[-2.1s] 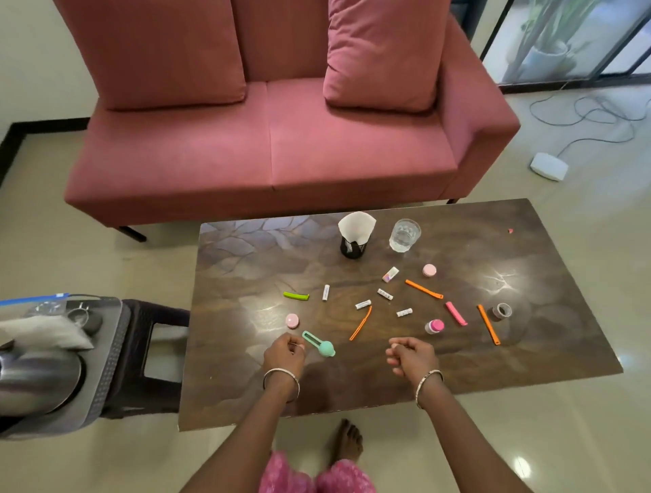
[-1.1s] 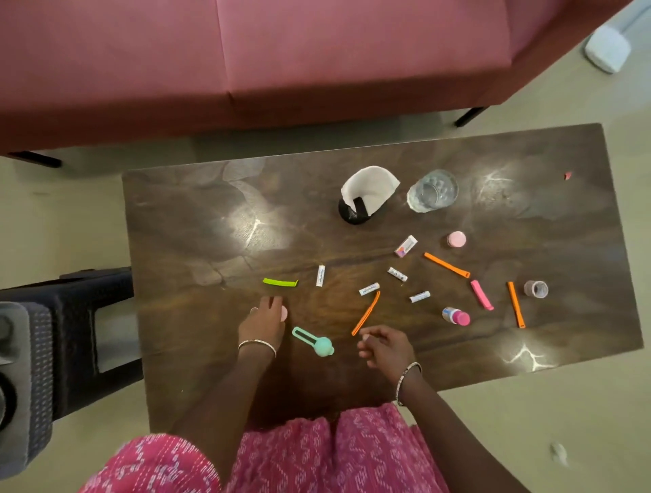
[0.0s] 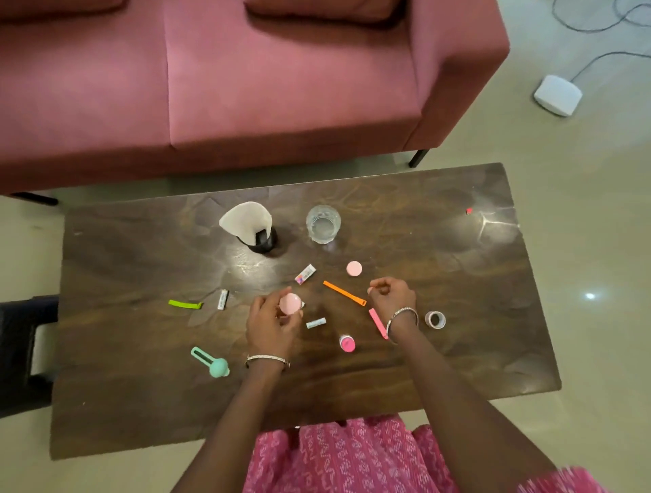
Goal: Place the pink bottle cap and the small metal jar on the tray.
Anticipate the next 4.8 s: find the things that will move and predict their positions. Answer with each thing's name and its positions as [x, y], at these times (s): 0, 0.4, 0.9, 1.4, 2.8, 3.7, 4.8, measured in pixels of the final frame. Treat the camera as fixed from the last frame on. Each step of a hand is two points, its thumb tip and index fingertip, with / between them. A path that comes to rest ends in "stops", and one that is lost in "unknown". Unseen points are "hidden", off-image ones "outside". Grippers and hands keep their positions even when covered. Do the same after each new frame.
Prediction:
small jar with pale pink lid: [290, 303] [285, 298] [271, 321] [185, 417] outside outside outside
small jar with pale pink lid: [354, 268] [354, 268] [354, 285] [256, 381] outside outside outside
left hand: [300, 312]/[290, 290] [294, 306]/[284, 288] [282, 328]/[272, 308] [198, 426]/[187, 404] outside outside outside
right hand: [373, 292]/[370, 287] [352, 284]/[353, 264] [347, 292]/[358, 279] [245, 402]/[253, 383] outside outside outside

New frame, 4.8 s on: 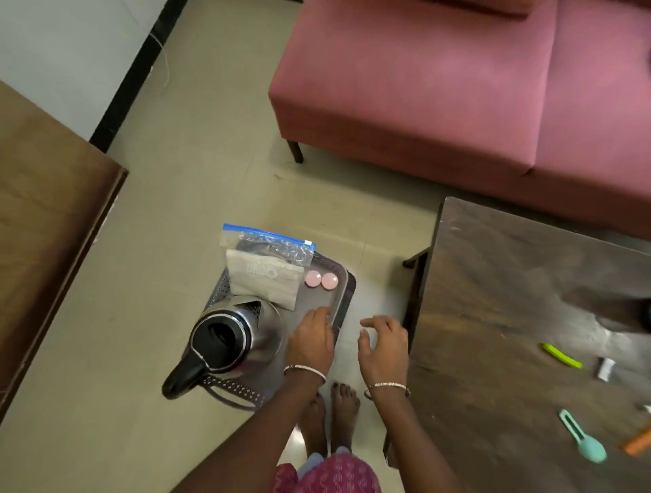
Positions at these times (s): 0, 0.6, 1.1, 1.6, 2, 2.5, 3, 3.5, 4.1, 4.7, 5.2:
small bottle with bright pink cap: outside outside outside outside outside outside outside outside outside [350, 473] [308, 340]
small open round jar: outside outside outside outside outside outside outside outside outside [432, 458] [350, 327]
left hand: [327, 322]/[330, 313] [450, 421]/[454, 418] outside outside outside outside outside outside outside outside/[355, 471] [306, 342]/[307, 325]
right hand: [365, 334]/[361, 325] [464, 457]/[453, 445] outside outside outside outside outside outside outside outside/[436, 468] [339, 339]/[349, 324]

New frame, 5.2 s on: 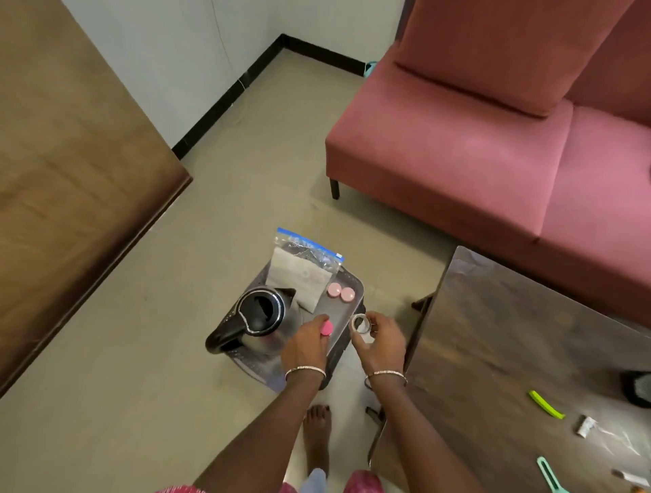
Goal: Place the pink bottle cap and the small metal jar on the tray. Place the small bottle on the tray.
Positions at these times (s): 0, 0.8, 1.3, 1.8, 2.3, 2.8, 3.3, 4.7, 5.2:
small bottle with bright pink cap: [325, 328] [330, 300] stops
small open round jar: [361, 325] [342, 306] stops
white battery with gold tip: [586, 427] [586, 427] [586, 427] [586, 427] [586, 427] [586, 427] [586, 427] [584, 438] [471, 419]
white battery with gold tip: outside outside outside outside outside outside outside outside [511, 432]
left hand: [326, 327]/[328, 314] [328, 300]/[327, 288] [329, 300]/[327, 286] [329, 307]/[327, 285] [381, 352]/[385, 344] [519, 451]/[523, 443] [613, 470]/[603, 466] [587, 451]/[581, 438] [477, 431]/[471, 422]
right hand: [352, 329]/[361, 320] [343, 312]/[345, 300] [342, 309]/[345, 300] [344, 313]/[350, 299] [419, 362]/[416, 357] [565, 472]/[559, 464] outside [649, 475]/outside [515, 429]/[517, 429]

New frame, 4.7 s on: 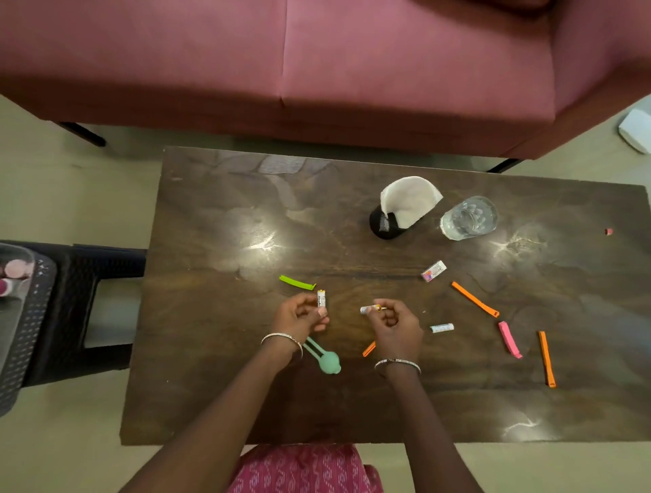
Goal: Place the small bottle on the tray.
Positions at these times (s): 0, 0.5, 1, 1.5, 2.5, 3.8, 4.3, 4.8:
white battery with gold tip: [321, 301] [171, 352] outside outside outside stops
white battery with gold tip: [371, 309] [206, 345] [49, 341] outside [5, 305] stops
left hand: [322, 313]/[320, 302] [179, 361]/[167, 356] outside outside outside outside outside [86, 363]/[90, 358]
right hand: [369, 307]/[374, 303] [208, 340]/[214, 338] [39, 350]/[45, 338] outside [4, 308]/[6, 307] [5, 311]/[10, 304] outside/[1, 315] [123, 365]/[122, 361]

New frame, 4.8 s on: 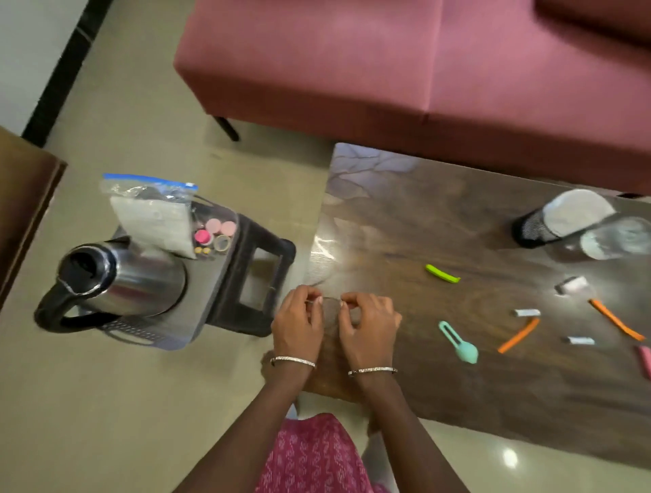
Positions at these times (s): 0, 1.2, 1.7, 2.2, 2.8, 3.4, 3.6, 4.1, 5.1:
white battery with gold tip: [527, 313] [527, 313] [532, 312] [550, 320] [451, 406] outside [94, 439] [130, 288] [193, 261]
white battery with gold tip: [581, 341] [581, 341] [572, 339] [612, 343] [505, 387] [204, 465] [166, 403] [175, 260] [203, 262]
left hand: [317, 298]/[319, 295] [540, 316]/[537, 311] [533, 309]/[526, 301] [557, 330]/[553, 317] [468, 419]/[456, 407] outside [118, 443]/[91, 436] [136, 296]/[132, 289] [194, 259]/[193, 260]
right hand: [343, 306]/[341, 303] [602, 358]/[592, 361] [576, 327]/[577, 340] [612, 346]/[621, 342] [501, 409]/[520, 403] outside/[199, 483] [157, 425]/[156, 418] [165, 272]/[168, 264] [199, 263]/[203, 262]

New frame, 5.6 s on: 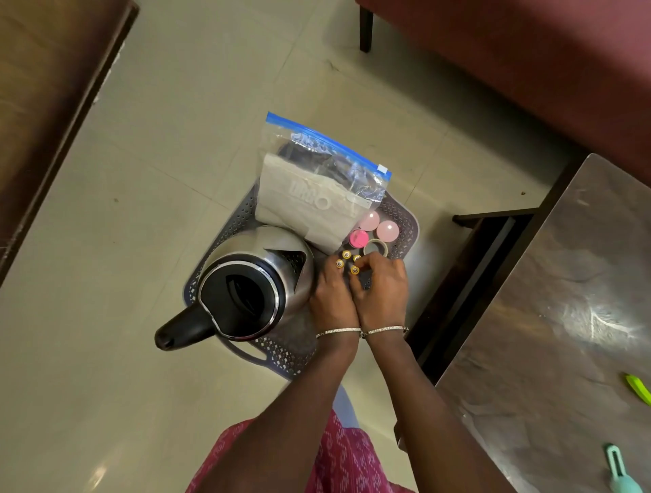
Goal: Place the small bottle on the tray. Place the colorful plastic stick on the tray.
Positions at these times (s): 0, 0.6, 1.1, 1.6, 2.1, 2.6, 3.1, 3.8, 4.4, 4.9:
left hand: [345, 265]/[339, 263] [345, 270]/[339, 262] [344, 271]/[338, 258] [343, 276]/[337, 257] [344, 280]/[336, 264] [340, 277]/[338, 264] [343, 276]/[340, 261] [343, 279]/[340, 264] [366, 350]/[370, 336] outside
right hand: [352, 274]/[358, 274] [351, 276]/[358, 273] [350, 274]/[359, 273] [351, 281]/[361, 273] [361, 286]/[364, 274] [362, 293]/[367, 294] [362, 279]/[366, 284] [358, 275]/[364, 280] [405, 355]/[402, 359] outside

